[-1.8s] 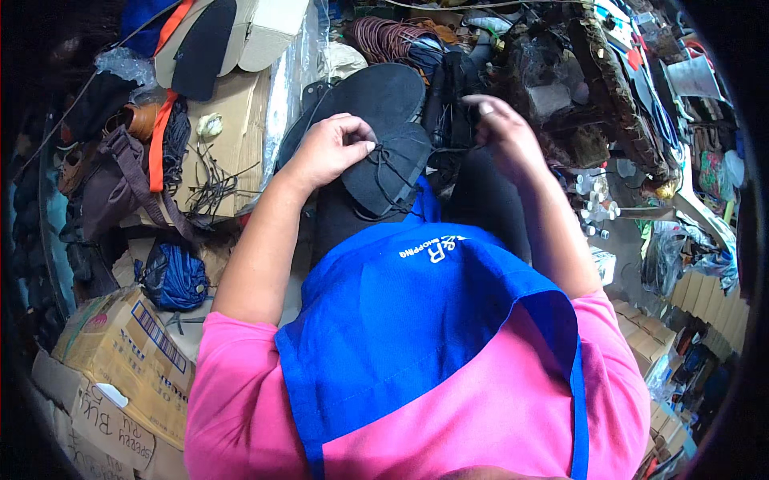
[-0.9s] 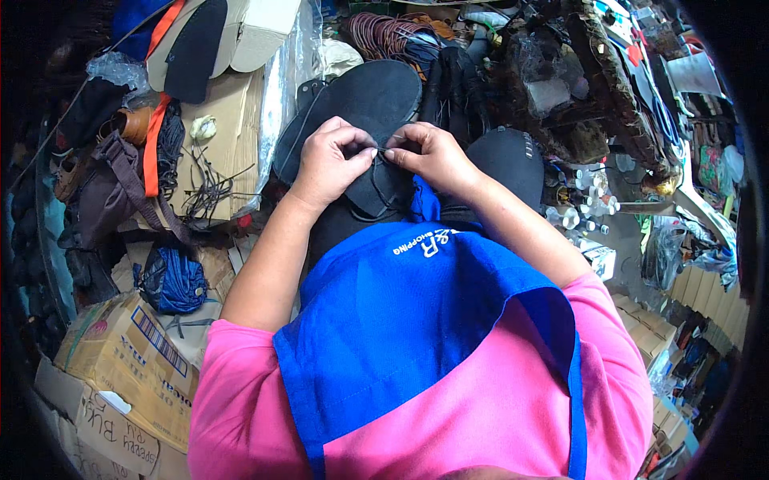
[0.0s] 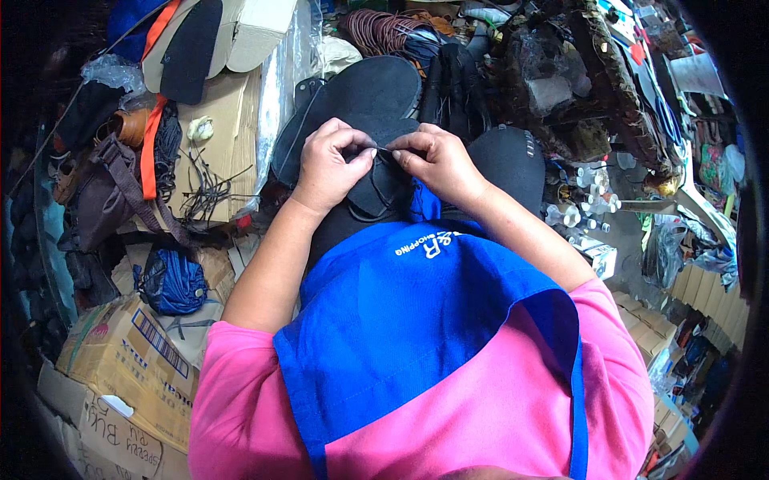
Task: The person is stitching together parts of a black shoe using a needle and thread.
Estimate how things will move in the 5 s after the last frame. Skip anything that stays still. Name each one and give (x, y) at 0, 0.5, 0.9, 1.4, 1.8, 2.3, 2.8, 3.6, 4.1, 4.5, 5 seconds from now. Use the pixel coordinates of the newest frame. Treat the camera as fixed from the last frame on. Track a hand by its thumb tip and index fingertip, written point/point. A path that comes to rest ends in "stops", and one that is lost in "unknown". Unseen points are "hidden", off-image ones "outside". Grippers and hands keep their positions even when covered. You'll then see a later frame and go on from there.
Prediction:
metal sewing needle: (386, 149) (385, 147) (384, 148) (384, 148) (384, 148) (382, 147) (379, 145) (379, 146) (383, 143) (395, 134) hidden
right hand: (399, 158)/(392, 148) (400, 157)/(393, 147) (399, 157)/(391, 147) (399, 156)/(392, 148) (397, 155)/(391, 147) (395, 155)/(389, 148) (390, 154)/(384, 147) (387, 152)/(380, 148) (389, 148)/(384, 148) (397, 139)/(392, 135) (379, 145)/(376, 145)

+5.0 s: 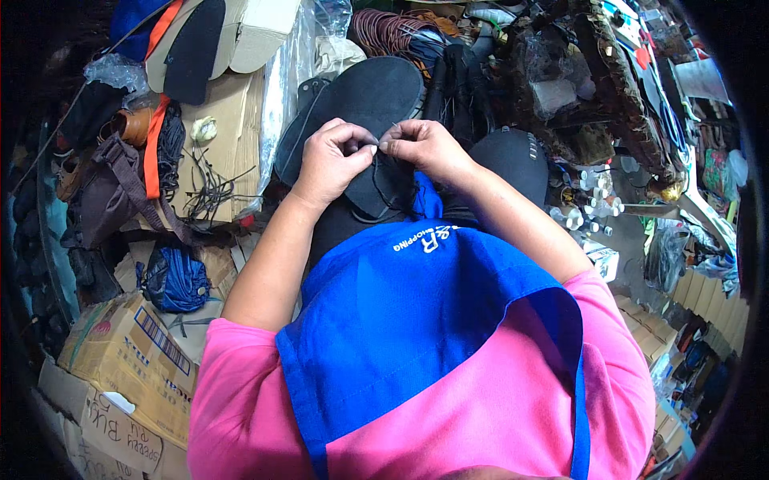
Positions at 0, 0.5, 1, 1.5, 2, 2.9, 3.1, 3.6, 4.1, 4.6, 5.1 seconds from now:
black stitching thread: (379, 181) (378, 181) (376, 177) (374, 177) (374, 174) (405, 146) (408, 145) (391, 168) (378, 179) stops
right hand: (382, 147)/(380, 146) (384, 147)/(379, 146) (390, 144)/(385, 138) (378, 144)/(375, 137) (373, 148)/(372, 138) (547, 96)/(514, 74) (535, 104)/(507, 81) (444, 136)/(436, 115) (397, 161)/(388, 147) stops

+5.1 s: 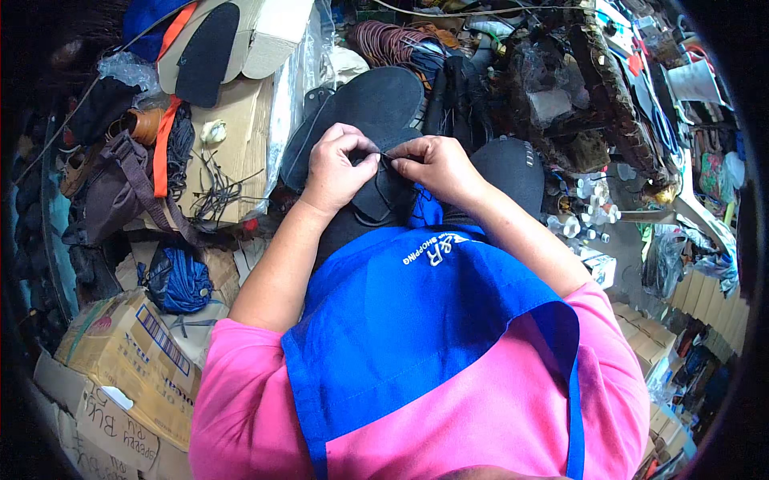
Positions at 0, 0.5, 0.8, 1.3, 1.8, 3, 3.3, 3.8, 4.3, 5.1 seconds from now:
metal sewing needle: (387, 157) (385, 155) (381, 151) (382, 151) (382, 152) (375, 153) (373, 147) (374, 146) (379, 147) (373, 142)
left hand: (373, 158)/(371, 152) (373, 158)/(372, 152) (369, 156)/(369, 148) (369, 155)/(371, 145) (369, 155)/(371, 146) (374, 160)/(373, 146) (371, 159)/(361, 132) (368, 151)/(367, 143) (368, 150)/(368, 145) (372, 152)/(372, 148)
right hand: (398, 168)/(392, 156) (397, 166)/(390, 156) (388, 162)/(385, 155) (388, 161)/(384, 157) (389, 161)/(385, 156) (378, 160)/(378, 160) (378, 154)/(378, 155) (377, 152)/(377, 153) (386, 159)/(387, 157) (382, 154)/(383, 150)

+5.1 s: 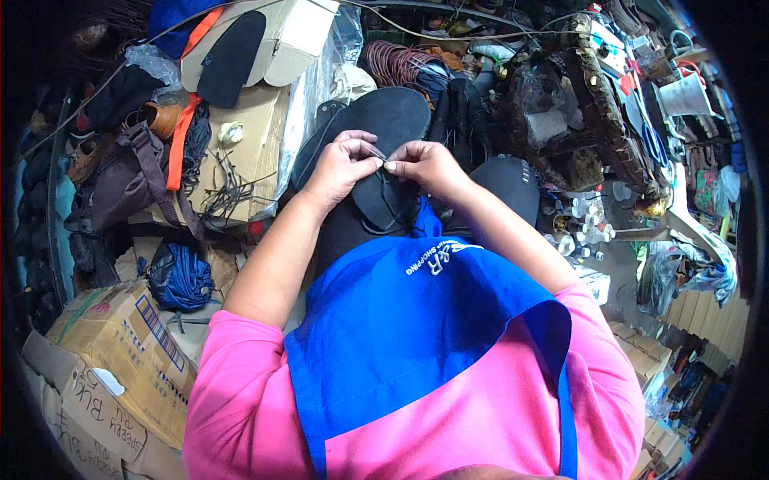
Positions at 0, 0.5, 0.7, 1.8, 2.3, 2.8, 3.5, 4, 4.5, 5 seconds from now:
metal sewing needle: (380, 155) hidden hidden (540, 67) hidden hidden hidden hidden hidden hidden
black stitching thread: (384, 193) (387, 194) (387, 190) (410, 156) (404, 156) (385, 175) (377, 176) (390, 194) (385, 170) (382, 182)
left hand: (378, 164)/(378, 161) (379, 161)/(379, 158) (381, 161)/(381, 156) (378, 160)/(380, 156) (374, 160)/(382, 152) (377, 161)/(379, 153) (370, 151)/(370, 148) (371, 156)/(371, 149) (370, 160)/(371, 154) (367, 161)/(368, 155)
right hand: (388, 167)/(388, 163) (379, 155)/(380, 147) (381, 137)/(385, 132) (538, 71)/(531, 76) (480, 103)/(491, 78) (408, 155)/(415, 148) (372, 159)/(382, 158) (388, 166)/(386, 162) (396, 187)/(393, 177) (395, 162)/(395, 154)

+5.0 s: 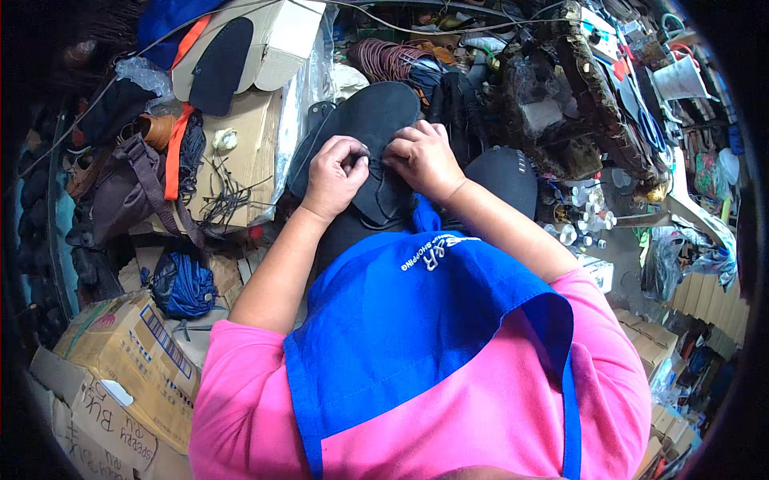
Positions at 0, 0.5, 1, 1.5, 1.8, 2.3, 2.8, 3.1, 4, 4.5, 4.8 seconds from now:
black stitching thread: (379, 180) (391, 165) (402, 164) (410, 159) (424, 154) (442, 152) (383, 173) (378, 170) (388, 141) stops
left hand: (363, 160)/(363, 154) (370, 160)/(369, 154) (372, 163)/(373, 156) (381, 168)/(372, 158) (379, 168)/(371, 159) (401, 165)/(393, 152) (383, 139)/(383, 140) (378, 134)/(380, 135) (378, 144)/(374, 143) (375, 140)/(376, 142) (375, 135)/(374, 134)
right hand: (390, 160)/(390, 152) (419, 154)/(426, 145) (433, 173)/(461, 175) (444, 142)/(463, 150) (472, 152)/(500, 162) (479, 151)/(482, 156) (465, 138)/(469, 112) (394, 147)/(390, 139) (398, 141)/(393, 145) (390, 148)/(388, 135) (392, 144)/(384, 144)

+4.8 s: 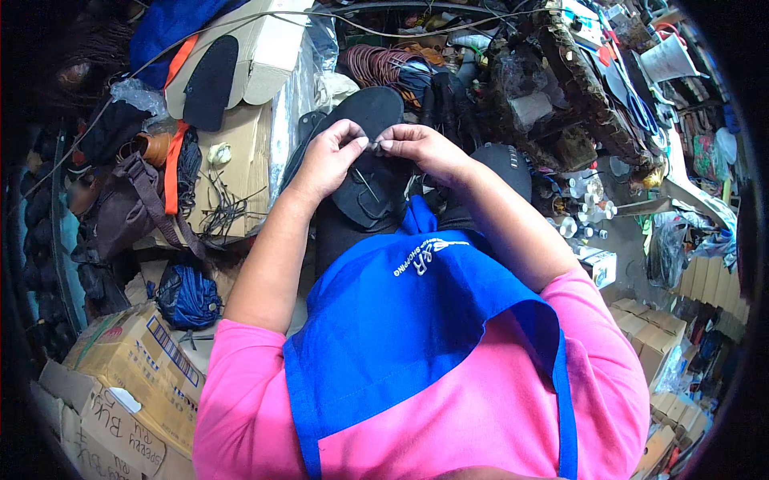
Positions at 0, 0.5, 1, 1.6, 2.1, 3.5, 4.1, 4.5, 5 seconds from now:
metal sewing needle: (367, 185) (366, 186) (357, 174) (353, 174) hidden (388, 175) (385, 175) (384, 174) (376, 172)
black stitching thread: (373, 146) (367, 150) (368, 141) (371, 148) (371, 156) (405, 197) stops
left hand: (364, 141)/(363, 140) (361, 137)/(362, 137) (356, 134)/(357, 133) (361, 138)/(361, 139) (360, 132)/(361, 135) (363, 176)/(363, 167) stops
right hand: (381, 148)/(373, 148) (380, 153)/(377, 141) (385, 126)/(385, 120) (393, 146)/(390, 138) (383, 162)/(381, 146) (408, 186)/(398, 179) (402, 187)/(393, 181) (398, 185)/(389, 180) (385, 175)/(388, 172)

